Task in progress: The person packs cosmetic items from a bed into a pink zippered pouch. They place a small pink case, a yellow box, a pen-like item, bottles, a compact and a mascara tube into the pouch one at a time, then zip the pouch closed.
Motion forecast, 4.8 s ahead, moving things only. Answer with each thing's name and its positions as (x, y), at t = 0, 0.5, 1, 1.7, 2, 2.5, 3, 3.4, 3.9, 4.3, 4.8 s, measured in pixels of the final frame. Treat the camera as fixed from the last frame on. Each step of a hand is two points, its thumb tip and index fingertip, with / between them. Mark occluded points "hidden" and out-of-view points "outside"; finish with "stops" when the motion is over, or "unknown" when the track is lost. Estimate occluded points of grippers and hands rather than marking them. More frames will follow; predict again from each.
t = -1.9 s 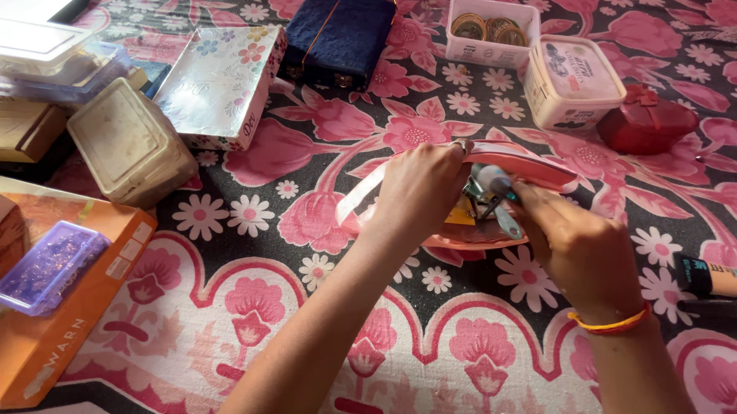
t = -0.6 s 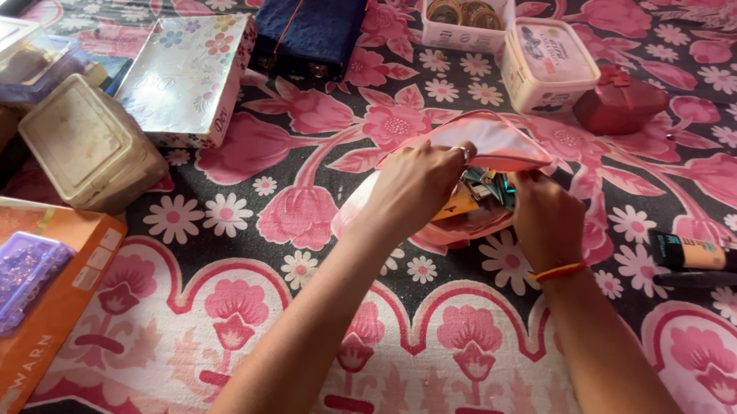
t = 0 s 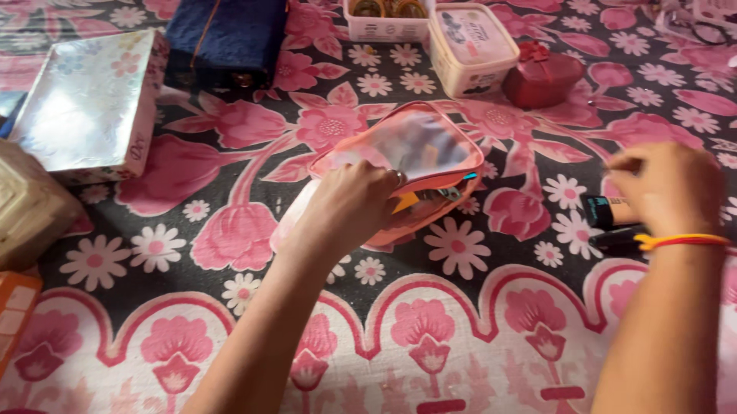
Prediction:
pink zippered pouch: (403, 173) (398, 174) (373, 187) stops
beige foundation tube with black cap: (610, 212) (597, 188) (467, 180) (362, 191) (370, 189) (362, 192) (353, 195) (363, 182) (352, 185) (355, 180) (361, 184)
left hand: (416, 207)/(386, 196) (358, 167)/(362, 161) (324, 147)/(321, 142) (347, 164)/(361, 147) (349, 168)/(361, 147) (352, 176)/(362, 153) (354, 161)/(363, 139) (355, 165)/(366, 140) (358, 161)/(362, 147) (357, 162)/(364, 140) (357, 162)/(364, 139)
right hand: (607, 178)/(611, 166) (606, 207)/(615, 183) (489, 195)/(491, 159) (390, 209)/(366, 186) (394, 205)/(370, 176) (373, 213)/(365, 182) (376, 206)/(373, 175) (388, 198)/(377, 168) (386, 197)/(372, 166) (393, 197)/(381, 167) (394, 202)/(373, 178)

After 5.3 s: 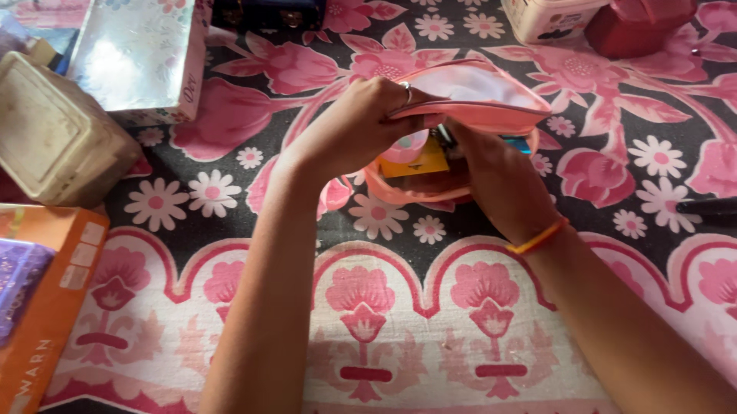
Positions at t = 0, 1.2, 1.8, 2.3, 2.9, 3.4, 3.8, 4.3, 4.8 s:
pink zippered pouch: (454, 132) (454, 137) (448, 138) (442, 134) (433, 132) (432, 130) (440, 133) (435, 134) (433, 131)
black compact: (708, 207) (646, 132) (395, 196) hidden hidden (365, 169) stops
small clear pink cosmetic tube: hidden hidden hidden hidden outside outside outside outside (691, 83)
left hand: (431, 123)/(431, 110) (430, 128)/(409, 131) (438, 135)/(405, 132) (430, 134)/(397, 132) (410, 137)/(386, 142) (398, 130)/(383, 137) (400, 136)/(384, 144) stops
right hand: (463, 160)/(452, 120) (671, 162)/(659, 143) (402, 217)/(416, 195) (370, 187)/(364, 178) (576, 85)/(562, 99) (701, 187)/(722, 153) (714, 187)/(736, 156) (727, 175)/outside (647, 111)/(648, 113)

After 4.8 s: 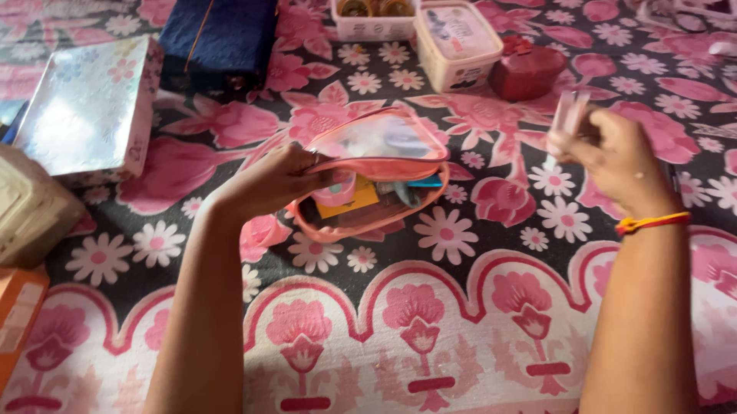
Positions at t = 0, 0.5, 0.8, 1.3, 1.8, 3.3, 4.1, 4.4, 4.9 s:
pink zippered pouch: (371, 173) (373, 175) (361, 177) (356, 178) (349, 178) (364, 166) (371, 171) stops
small clear pink cosmetic tube: (565, 124) (309, 221) (252, 244) (241, 227) hidden hidden hidden hidden hidden
right hand: (553, 142)/(557, 142) (381, 218)/(363, 194) (337, 252)/(334, 234) (319, 237)/(316, 222) (299, 250)/(280, 231) (286, 257)/(286, 220) (295, 264)/(297, 223) (296, 270)/(291, 233) (295, 272)/(300, 233)

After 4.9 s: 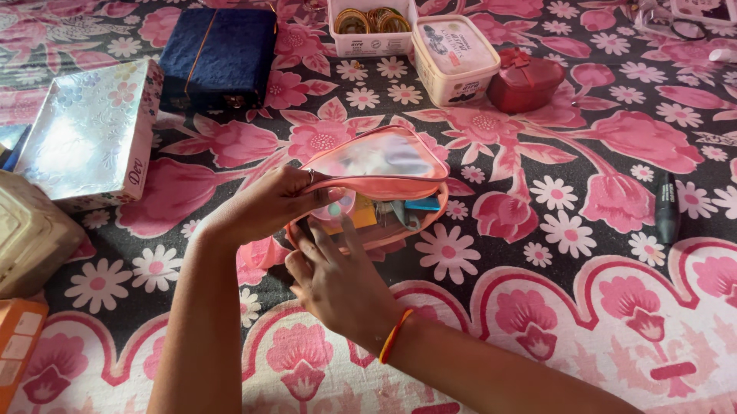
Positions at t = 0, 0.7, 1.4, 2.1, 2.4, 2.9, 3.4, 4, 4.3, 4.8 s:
dark mascara tube: (667, 222) (667, 222) (667, 222) (667, 222) (667, 222) (667, 222) (529, 139) (401, 205) (428, 230) (428, 218)
mascara cap with wand: (667, 190) (667, 190) (667, 190) (667, 190) (667, 190) (667, 190) (564, 154) (422, 191) (433, 192) (448, 193)
left hand: (338, 197)/(325, 210) (340, 202)/(331, 208) (337, 202)/(328, 214) (335, 201)/(331, 213) (335, 199)/(335, 211) (333, 201)/(329, 217) (361, 237)/(364, 187) (428, 213)/(408, 203) (443, 230)/(432, 227) (444, 229)/(433, 230)
right hand: (293, 290)/(297, 250) (293, 293)/(293, 256) (301, 290)/(294, 245) (301, 276)/(302, 256) (300, 281)/(300, 250) (679, 165)/(716, 161) (560, 161)/(551, 146) (459, 173)/(445, 172) (503, 140)/(482, 205) (477, 156)/(457, 187)

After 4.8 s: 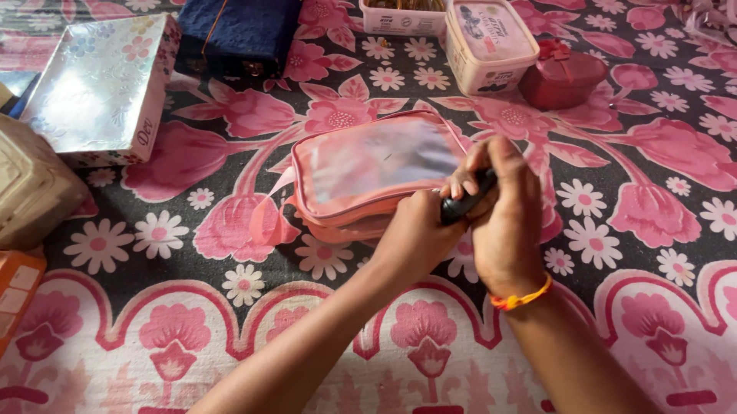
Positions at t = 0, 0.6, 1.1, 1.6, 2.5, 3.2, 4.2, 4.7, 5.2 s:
dark mascara tube: (451, 209) (454, 212) (458, 225) (470, 241) (467, 241) (446, 218) stops
mascara cap with wand: (479, 184) (483, 207) hidden hidden hidden (477, 206) (506, 168) stops
left hand: (462, 224)/(450, 224) (454, 230)/(441, 225) (467, 242)/(457, 240) (496, 266)/(480, 267) (487, 270)/(466, 270) (465, 242)/(457, 243) (467, 235)/(465, 224) stops
right hand: (512, 147)/(484, 180) (539, 133)/(505, 181) (522, 121)/(504, 187) (570, 123)/(533, 211) (583, 119)/(532, 209) (480, 207)/(476, 190) (495, 168)/(498, 165) (494, 160)/(505, 166) (497, 158)/(509, 167)

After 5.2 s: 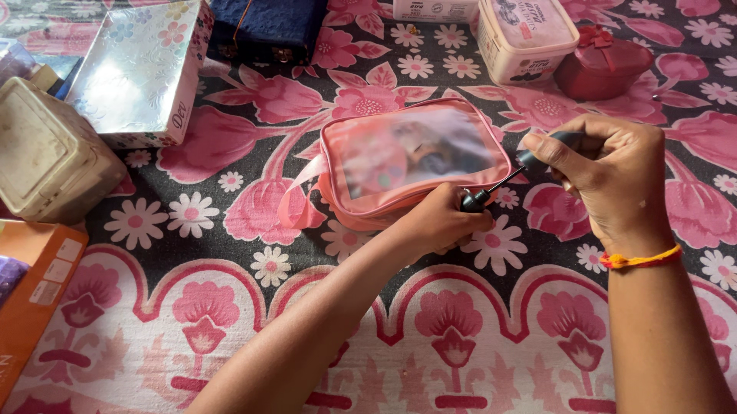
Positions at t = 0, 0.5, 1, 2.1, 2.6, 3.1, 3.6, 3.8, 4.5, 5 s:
dark mascara tube: (472, 202) (472, 202) (471, 203) (502, 249) (434, 159) (451, 176) (455, 183) (454, 182) (446, 178) (447, 183)
mascara cap with wand: (546, 148) (555, 144) (565, 141) (615, 79) (602, 109) (603, 116) (568, 129) (553, 128) (476, 158) (479, 167)
left hand: (493, 223)/(493, 219) (492, 223)/(487, 220) (492, 223)/(482, 223) (522, 283)/(511, 272) (467, 178)/(450, 164) (475, 200)/(456, 202) (475, 207)/(455, 206) (474, 204)/(456, 205) (465, 201)/(442, 202) (462, 210)/(442, 207)
right hand: (531, 144)/(544, 153) (535, 140)/(548, 147) (551, 131)/(559, 141) (632, 91)/(637, 77) (629, 113)/(608, 103) (615, 123)/(603, 126) (569, 129)/(566, 126) (555, 129)/(550, 125) (461, 160)/(488, 141) (475, 165)/(494, 156)

